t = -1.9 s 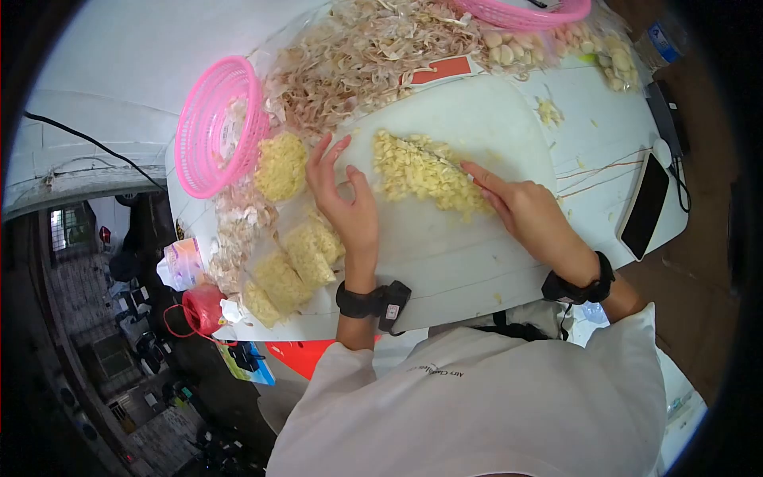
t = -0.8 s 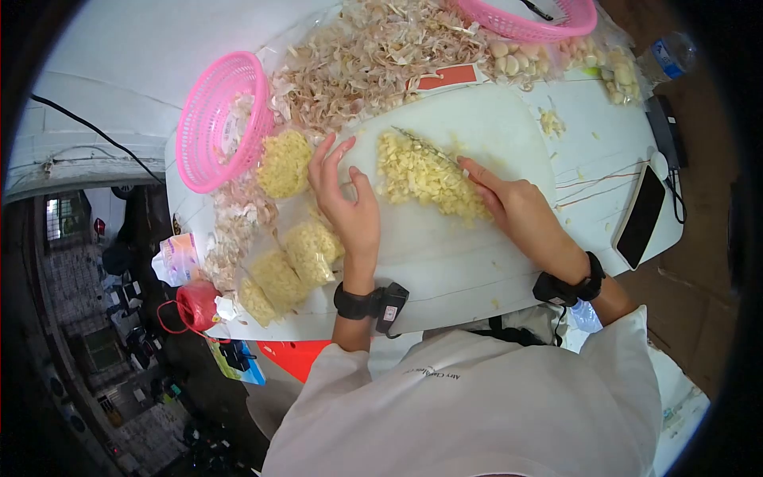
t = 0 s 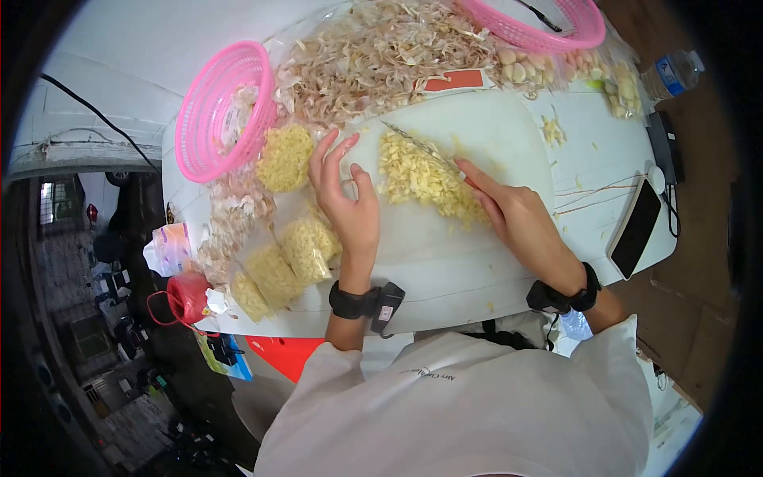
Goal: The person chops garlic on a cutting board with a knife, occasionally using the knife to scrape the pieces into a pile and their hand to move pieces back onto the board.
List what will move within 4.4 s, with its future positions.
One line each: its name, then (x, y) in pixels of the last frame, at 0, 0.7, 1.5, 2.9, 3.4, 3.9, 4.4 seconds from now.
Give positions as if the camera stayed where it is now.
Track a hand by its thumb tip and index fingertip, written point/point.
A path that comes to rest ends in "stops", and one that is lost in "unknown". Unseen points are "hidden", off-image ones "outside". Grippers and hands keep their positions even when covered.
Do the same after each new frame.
red-handled kitchen knife: (453, 168) (451, 176) (437, 131) (436, 212) (449, 108) (441, 105) (429, 120)
pile of chopped garlic: (427, 176) (427, 176) (427, 176) (433, 177) (454, 164) stops
left hand: (350, 170)/(351, 138) (350, 170)/(353, 140) (342, 171)/(336, 139) (316, 183)/(288, 154) (317, 184)/(290, 154) (318, 183)/(294, 153) (320, 182)/(296, 152)
right hand: (476, 199)/(461, 155) (475, 198)/(457, 162) (477, 139)/(447, 118) (472, 242)/(456, 197) (486, 120)/(465, 101) (478, 111)/(450, 95) (466, 124)/(436, 109)

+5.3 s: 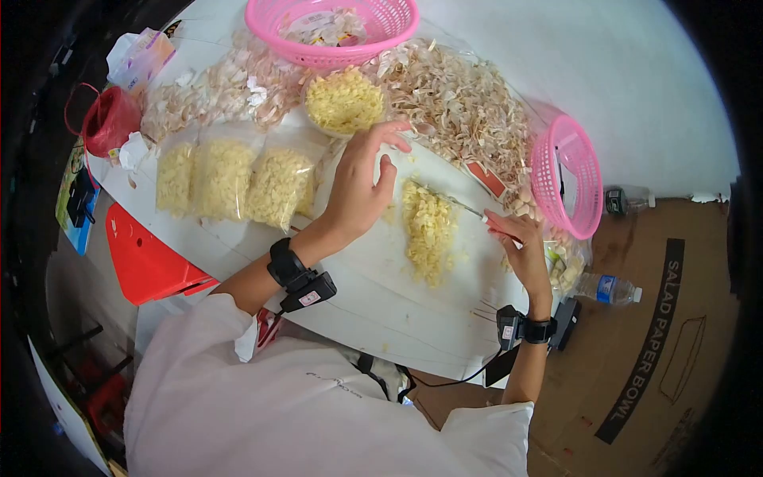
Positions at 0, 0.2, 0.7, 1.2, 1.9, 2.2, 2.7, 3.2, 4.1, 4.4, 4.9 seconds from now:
red-handled kitchen knife: (476, 213) (478, 200) (464, 196) (483, 224) (412, 262) (427, 260) (507, 264) (513, 260) (496, 269) (494, 286) (441, 302)
pile of chopped garlic: (428, 230) (428, 227) (424, 228) (428, 233) (427, 231) (437, 234) (416, 266) stops
white plastic cutting board: (416, 229) (416, 229) (416, 229) (416, 229) (416, 229) (416, 229) (424, 230) (422, 226) (423, 236) (414, 247) (399, 246)
left hand: (381, 161)/(402, 125) (388, 172)/(409, 147) (390, 168)/(417, 129) (395, 167)/(426, 138) (391, 157)/(409, 118) (391, 157)/(413, 125) (401, 169)/(416, 143) (410, 170)/(423, 141) (411, 197)/(426, 151) (411, 203)/(428, 161) (399, 176)/(408, 169)
right hand: (494, 233)/(488, 211) (496, 225)/(491, 201) (485, 222)/(478, 197) (493, 254)/(494, 226) (399, 300)/(420, 267) (420, 291)/(448, 264) (499, 287)/(506, 273) (505, 285)/(511, 269) (495, 297)/(496, 278) (484, 316)/(488, 296) (439, 331)/(454, 306)

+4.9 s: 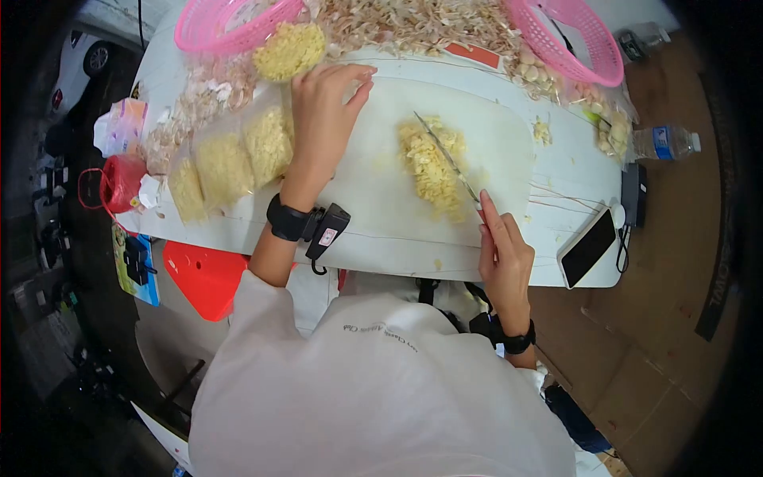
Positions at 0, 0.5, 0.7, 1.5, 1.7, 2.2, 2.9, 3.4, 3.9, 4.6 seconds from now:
red-handled kitchen knife: (471, 193) (474, 212) (474, 207) (469, 197) (460, 180) (453, 174) (480, 169) (476, 170) (486, 168) (469, 170)
left hand: (362, 83)/(368, 72) (352, 79)/(365, 51) (356, 82)/(360, 51) (363, 88)/(376, 73) (360, 84)/(370, 67) (355, 87)/(367, 68) (390, 121)/(427, 106) (409, 145)/(443, 121) (429, 149)/(457, 121) (407, 150)/(442, 116)
right hand: (484, 229)/(483, 191) (490, 245)/(480, 210) (490, 240)/(480, 205) (481, 231)/(474, 191) (474, 211)/(466, 168) (469, 205)/(462, 161) (488, 195)/(492, 192) (482, 191)/(488, 192) (491, 189)/(500, 193) (474, 187)/(489, 197)

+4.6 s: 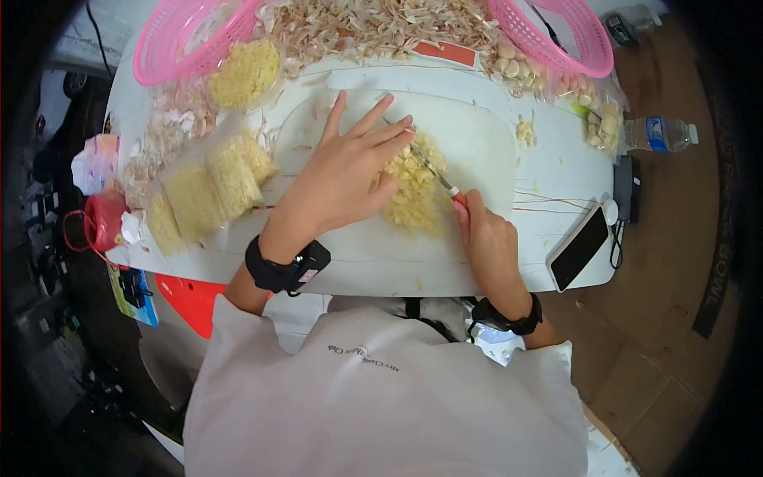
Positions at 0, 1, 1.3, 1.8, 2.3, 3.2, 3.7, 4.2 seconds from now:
red-handled kitchen knife: (446, 184) (426, 193) (444, 192) (443, 192) (424, 205) (432, 188) (432, 189) (414, 215)
left hand: (376, 173)/(412, 131) (367, 197)/(391, 145) (379, 194)/(406, 133) (383, 194)/(412, 138) (354, 217)/(378, 153) (364, 201)/(391, 132) (366, 203)/(389, 139) (343, 237)/(371, 175)
right hand: (452, 203)/(469, 212) (430, 213)/(449, 218) (447, 211)/(467, 220) (446, 209)/(464, 219) (428, 226)/(451, 234) (438, 208)/(460, 218) (437, 208)/(459, 216) (424, 233)/(444, 237)

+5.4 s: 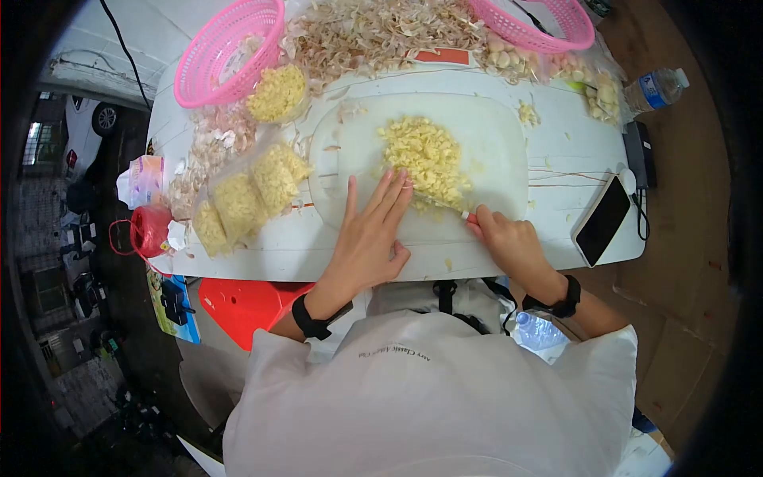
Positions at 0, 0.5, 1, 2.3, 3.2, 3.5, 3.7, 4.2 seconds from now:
left hand: (397, 243)/(409, 181) (399, 228)/(417, 169) (406, 232)/(423, 174) (402, 255)/(412, 190) (403, 258)/(409, 192) (402, 255)/(417, 188) (397, 265)/(413, 204) (400, 260)/(410, 197)

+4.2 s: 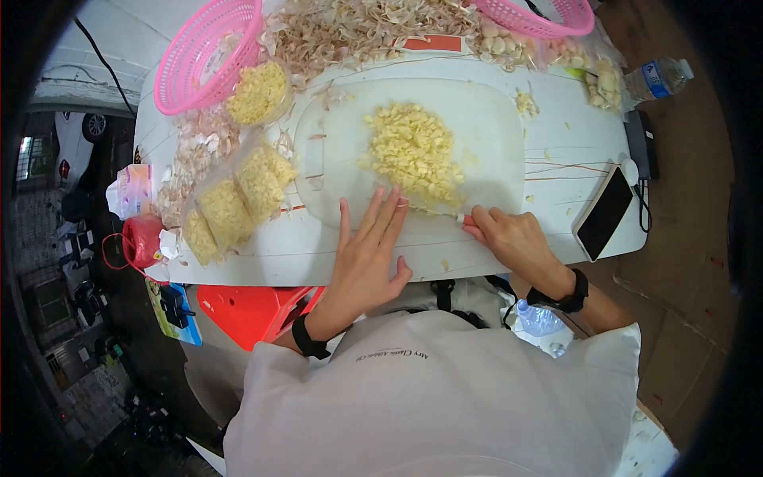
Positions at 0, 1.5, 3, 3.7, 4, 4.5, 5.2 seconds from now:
red-handled kitchen knife: (452, 216) (439, 233) (451, 179) (448, 182) (445, 183) (453, 176) (452, 178)
left hand: (395, 263)/(402, 198) (376, 273)/(387, 214) (387, 206)/(395, 152) (385, 210)/(396, 152) (387, 210)/(392, 159) (394, 205)/(398, 149) (390, 207)/(399, 149)
right hand: (463, 228)/(484, 225) (451, 247)/(472, 242) (462, 195)/(482, 194) (456, 196)/(477, 196) (454, 199)/(473, 197) (465, 191)/(485, 189) (462, 194)/(482, 192)

